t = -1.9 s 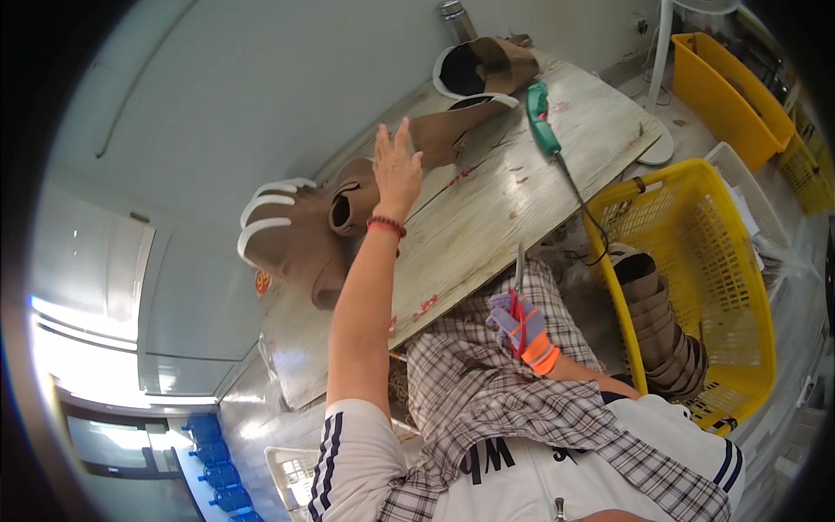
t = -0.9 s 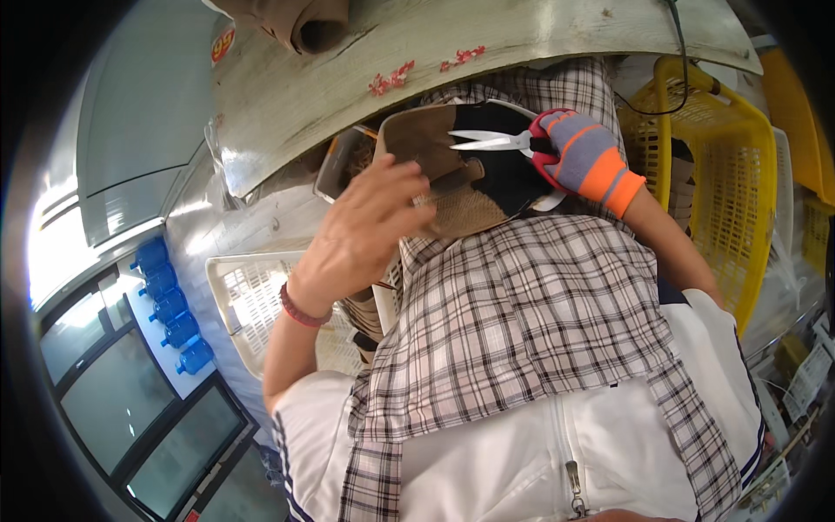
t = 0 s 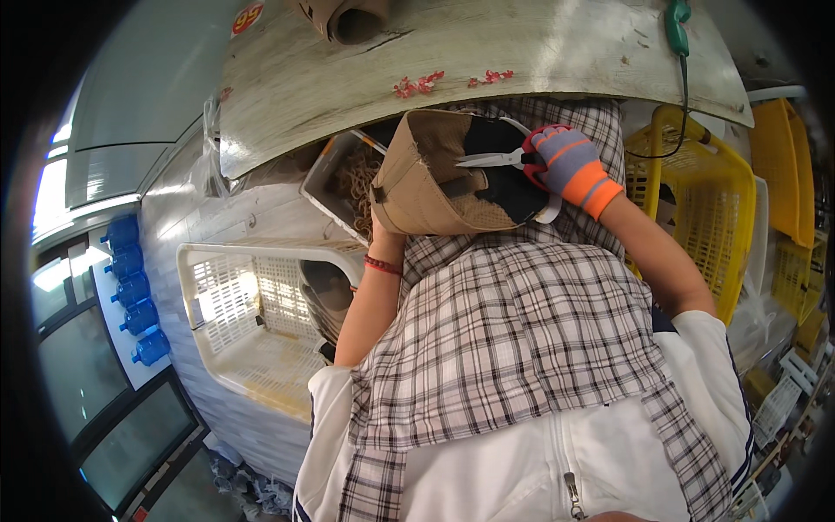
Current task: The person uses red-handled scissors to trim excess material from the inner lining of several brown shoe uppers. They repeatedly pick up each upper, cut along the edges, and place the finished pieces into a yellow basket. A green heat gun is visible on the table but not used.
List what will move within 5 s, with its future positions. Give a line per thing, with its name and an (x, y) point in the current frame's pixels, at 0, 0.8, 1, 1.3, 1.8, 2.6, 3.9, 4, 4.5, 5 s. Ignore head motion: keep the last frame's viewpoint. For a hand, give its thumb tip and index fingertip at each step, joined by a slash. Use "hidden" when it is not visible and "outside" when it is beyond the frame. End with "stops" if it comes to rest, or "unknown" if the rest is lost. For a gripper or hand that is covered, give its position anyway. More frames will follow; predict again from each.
red-handled scissors: (517, 159) (510, 150) (518, 143) (494, 149) (477, 146) (469, 150) (523, 158) (513, 158) (497, 188) (457, 208)
brown shoe upper with white trim: (459, 174) (451, 173) (451, 173) (450, 172) (455, 171) (454, 175) (457, 179) (455, 181) (442, 188) (433, 205)
left hand: (412, 188)/(403, 164) (407, 154)/(407, 145) (405, 156)/(405, 146) (399, 160)/(398, 148) (397, 161)/(390, 148) (397, 159)/(379, 143) (396, 166)/(388, 151) (393, 169)/(386, 152) (374, 198)/(383, 184) (392, 236)/(397, 226)
right hand: (536, 167)/(536, 150) (528, 157)/(526, 138) (535, 151)/(537, 135) (518, 153)/(517, 126) (500, 149)/(497, 127) (496, 148)/(491, 128) (547, 159)/(542, 134) (541, 158)/(536, 135) (513, 199)/(515, 175) (486, 210)/(484, 187)

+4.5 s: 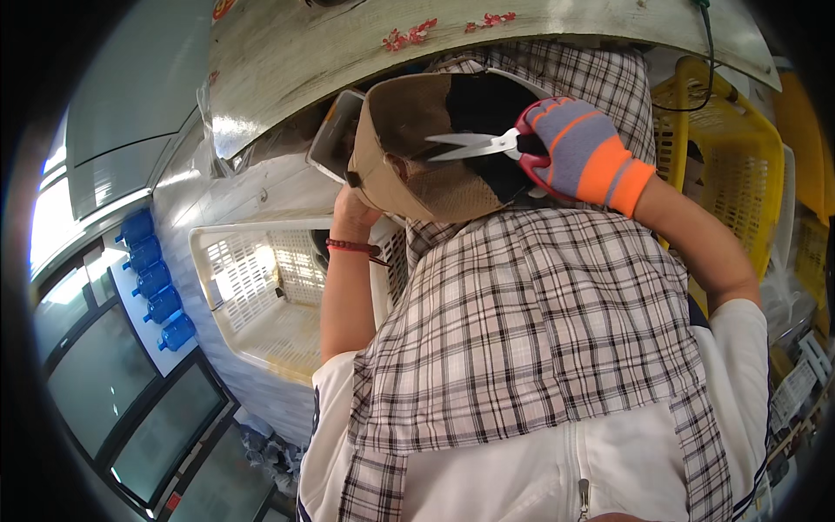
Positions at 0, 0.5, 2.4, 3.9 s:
red-handled scissors: (509, 144) (467, 168) (480, 147) (473, 172)
brown shoe upper with white trim: (447, 146) (440, 165) (444, 160) (446, 160)
left hand: (377, 163)/(385, 148) (399, 202)/(404, 191) (397, 199)/(405, 187) (397, 205)/(404, 191)
right hand: (528, 155)/(529, 128) (498, 168)/(496, 144) (508, 173)/(520, 132) (476, 208)/(523, 173)

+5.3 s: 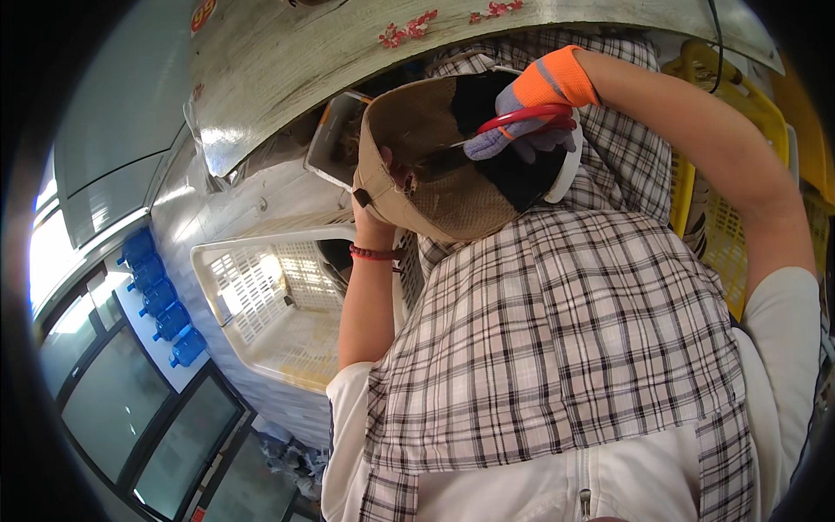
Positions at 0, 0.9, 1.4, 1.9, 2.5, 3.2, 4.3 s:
red-handled scissors: (475, 142) (532, 168) (512, 175) (521, 147) (581, 128) (574, 145) (657, 77)
brown shoe upper with white trim: (459, 154) (456, 156) (459, 156) (458, 150) (420, 42) hidden outside
left hand: (389, 156)/(384, 145) (412, 200)/(410, 176) (414, 205)/(410, 175) (400, 184)/(395, 160) (369, 76)/(401, 0) unknown
right hand: (473, 150)/(541, 157) (566, 176)/(560, 140) (548, 177)/(541, 150) (549, 161)/(550, 136) (580, 148)/(580, 133) (570, 161)/(581, 152) (655, 81)/(654, 77)

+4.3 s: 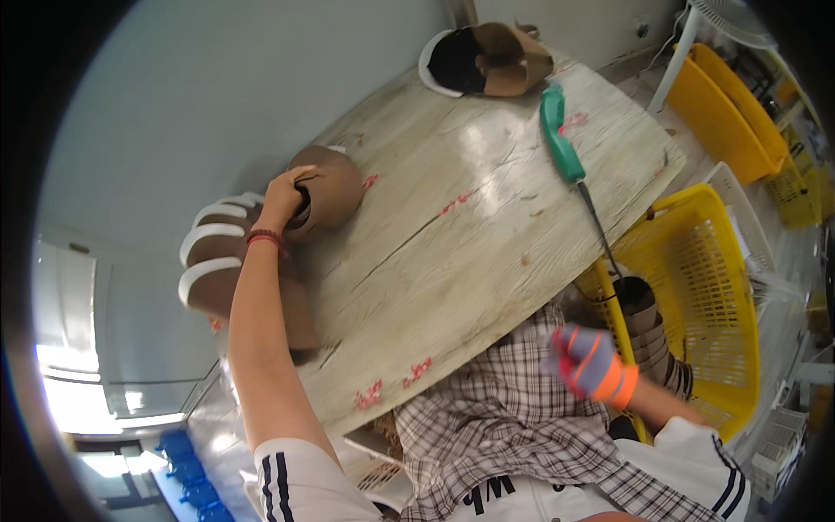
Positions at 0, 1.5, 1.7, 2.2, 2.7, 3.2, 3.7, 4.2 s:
red-handled scissors: (553, 347) (460, 372) (469, 396) (478, 386) (438, 414) (444, 412) (442, 418) (449, 442)
brown shoe upper with white trim: (485, 61) (408, 423) (429, 435) (435, 430) (435, 433) (439, 431) (439, 436) (423, 441)
left hand: (294, 190)/(315, 164) (367, 440)/(364, 415) (384, 450)/(385, 428) (409, 449)/(395, 430) (386, 449)/(390, 426) (388, 443)/(393, 423) (384, 447)/(394, 425) (394, 468)/(401, 462)
right hand: (551, 354)/(551, 349) (471, 393)/(464, 360) (488, 401)/(475, 382) (492, 390)/(485, 373) (468, 403)/(446, 391) (474, 402)/(454, 390) (460, 413)/(455, 398) (468, 443)/(459, 424)

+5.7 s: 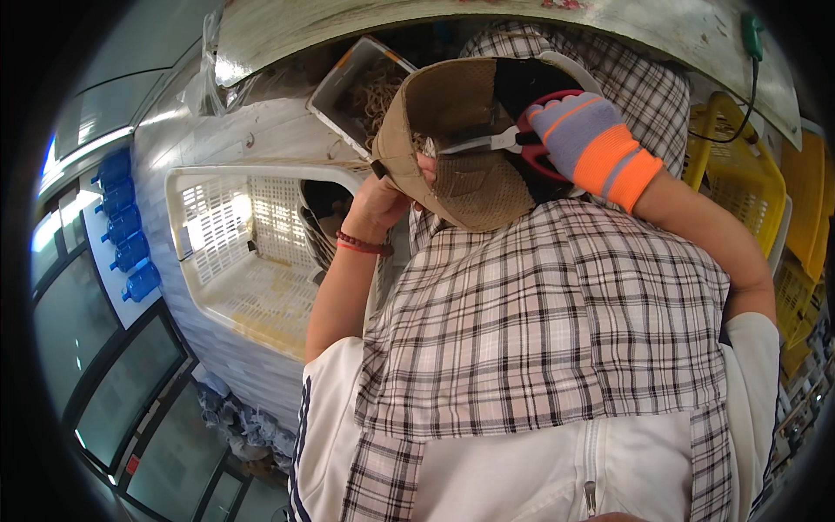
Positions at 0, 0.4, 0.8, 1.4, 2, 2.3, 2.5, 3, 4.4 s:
red-handled scissors: (508, 140) (531, 157) (531, 155) (538, 131) (513, 152) (509, 153) (512, 148) (506, 119) (579, 133)
left hand: (423, 173)/(428, 169) (426, 178)/(427, 167) (426, 179)/(426, 167) (427, 178)/(430, 159) (421, 175)/(427, 164) (420, 174)/(427, 164) (418, 170)/(423, 157) (406, 125)/(410, 116) (431, 105)/(422, 83)
right hand: (549, 139)/(547, 120) (571, 162)/(563, 133) (576, 152)/(562, 128) (557, 168)/(574, 131) (529, 202)/(554, 143) (524, 187)/(552, 147) (539, 170)/(562, 149) (501, 123)/(557, 149) (589, 114)/(597, 186)

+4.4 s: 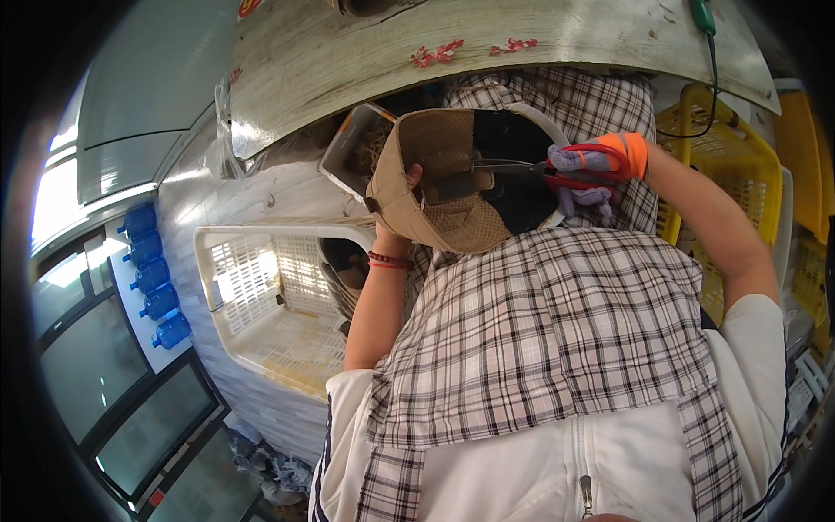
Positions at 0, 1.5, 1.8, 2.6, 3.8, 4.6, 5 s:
red-handled scissors: (543, 168) (599, 133) (634, 135) (615, 1) (607, 4) (612, 11) (621, 12)
brown shoe upper with white trim: (461, 177) outside outside outside outside stops
brown shoe upper with white trim: hidden hidden hidden hidden (723, 133) outside (370, 37)
brown shoe upper with white trim: hidden hidden hidden hidden (760, 181) outside outside
right hand: (550, 148)/(575, 213) (620, 148)/(572, 173) (627, 147)/(590, 157) (634, 44)/(641, 44) (718, 153)/(731, 152) (622, 32)/(629, 16) (628, 32)/(638, 24)

